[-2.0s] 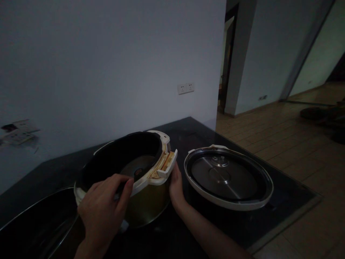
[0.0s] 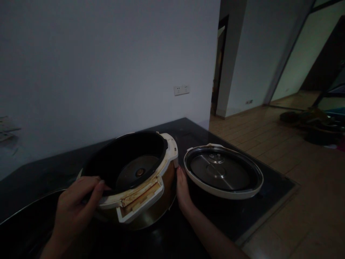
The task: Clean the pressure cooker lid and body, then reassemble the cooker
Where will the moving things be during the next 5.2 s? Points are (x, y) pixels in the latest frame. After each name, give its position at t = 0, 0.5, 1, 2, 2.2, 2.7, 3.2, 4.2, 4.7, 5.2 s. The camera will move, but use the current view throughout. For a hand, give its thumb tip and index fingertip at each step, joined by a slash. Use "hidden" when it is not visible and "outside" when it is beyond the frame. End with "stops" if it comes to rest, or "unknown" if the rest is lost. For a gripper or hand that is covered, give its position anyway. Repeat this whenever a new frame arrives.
dark cleaning cloth: hidden hidden hidden (180, 153) (177, 144) (178, 151) (175, 157) (169, 172) hidden hidden

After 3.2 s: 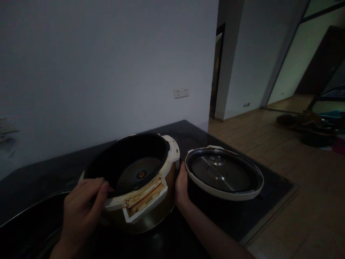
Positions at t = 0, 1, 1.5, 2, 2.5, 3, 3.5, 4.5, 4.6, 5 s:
gold and white pressure cooker body: (132, 183) (132, 183) (132, 182) (132, 182) (132, 183) (130, 184) (131, 185) (130, 180) (128, 180) (129, 174)
dark cleaning cloth: (177, 158) (171, 173) hidden hidden hidden hidden hidden hidden hidden hidden
left hand: (106, 186)/(110, 192) (105, 186)/(110, 192) (105, 186)/(109, 192) (105, 186)/(109, 192) (105, 186)/(110, 192) (105, 186)/(110, 192) (106, 185)/(111, 193) (105, 182)/(114, 188) (110, 178)/(118, 183) (136, 159)/(135, 169)
right hand: (181, 163)/(178, 159) (163, 189)/(176, 169) unknown

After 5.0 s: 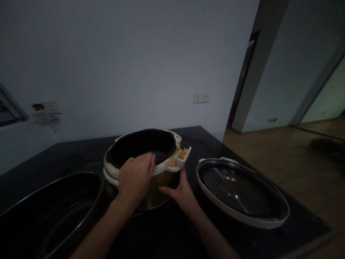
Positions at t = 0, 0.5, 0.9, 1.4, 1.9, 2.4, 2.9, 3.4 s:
gold and white pressure cooker body: (144, 169) (148, 170) (148, 170) (147, 169) (144, 168) (144, 165) (146, 164) (148, 160)
dark cleaning cloth: hidden (174, 185) (171, 186) (176, 169) (178, 158) (177, 158) (177, 158) (180, 155)
left hand: (154, 157)/(150, 166) (153, 166)/(150, 163) (143, 178)/(135, 171) (155, 170)/(145, 166) (165, 161)/(153, 163) (164, 160)/(152, 160) (164, 159)/(152, 160) (167, 156)/(155, 155)
right hand: (159, 188)/(179, 159) (158, 195)/(180, 171) (152, 198)/(179, 173) (161, 178)/(181, 157) (172, 165)/(179, 154) (171, 163)/(179, 154) (171, 164)/(180, 154) (173, 162)/(182, 153)

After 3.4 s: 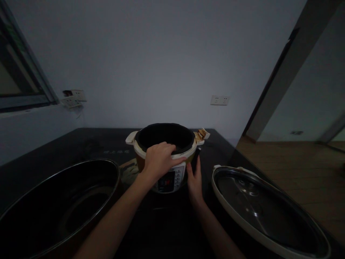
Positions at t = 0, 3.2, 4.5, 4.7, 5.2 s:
brown inner pot with black interior: (60, 208) (62, 214) (171, 112) (170, 119) (168, 127)
left hand: (184, 157)/(172, 154) outside (149, 90)/(151, 88) (148, 98)/(150, 97) (147, 107)/(152, 110)
right hand: (189, 164)/(197, 155) (116, 175)/(119, 168) (197, 95)/(196, 94) (192, 103)/(192, 102) (189, 113)/(189, 111)

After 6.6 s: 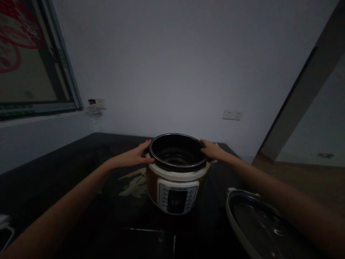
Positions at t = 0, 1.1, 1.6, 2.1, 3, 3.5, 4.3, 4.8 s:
round pressure cooker lid: (264, 227) (264, 227) outside (300, 253) (290, 222) (255, 197) (189, 119) (184, 134)
left hand: (154, 161)/(157, 140) outside outside outside (295, 234)/(285, 208) (241, 199)/(223, 169) (165, 135)/(167, 120) (141, 139)/(144, 134)

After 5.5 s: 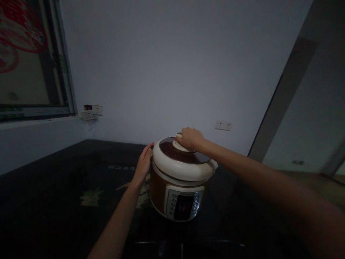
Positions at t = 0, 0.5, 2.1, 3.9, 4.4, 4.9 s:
gold and white pressure cooker body: (178, 193) (178, 193) (178, 193) (178, 193) (186, 190) (187, 189)
round pressure cooker lid: (184, 158) (182, 160) (176, 161) (178, 159) (178, 160) (180, 158)
right hand: (175, 138)/(182, 136) (174, 140)/(181, 137) (171, 138)/(176, 138) (225, 165)/(218, 162) (214, 157)/(206, 156) (213, 157)/(208, 156)

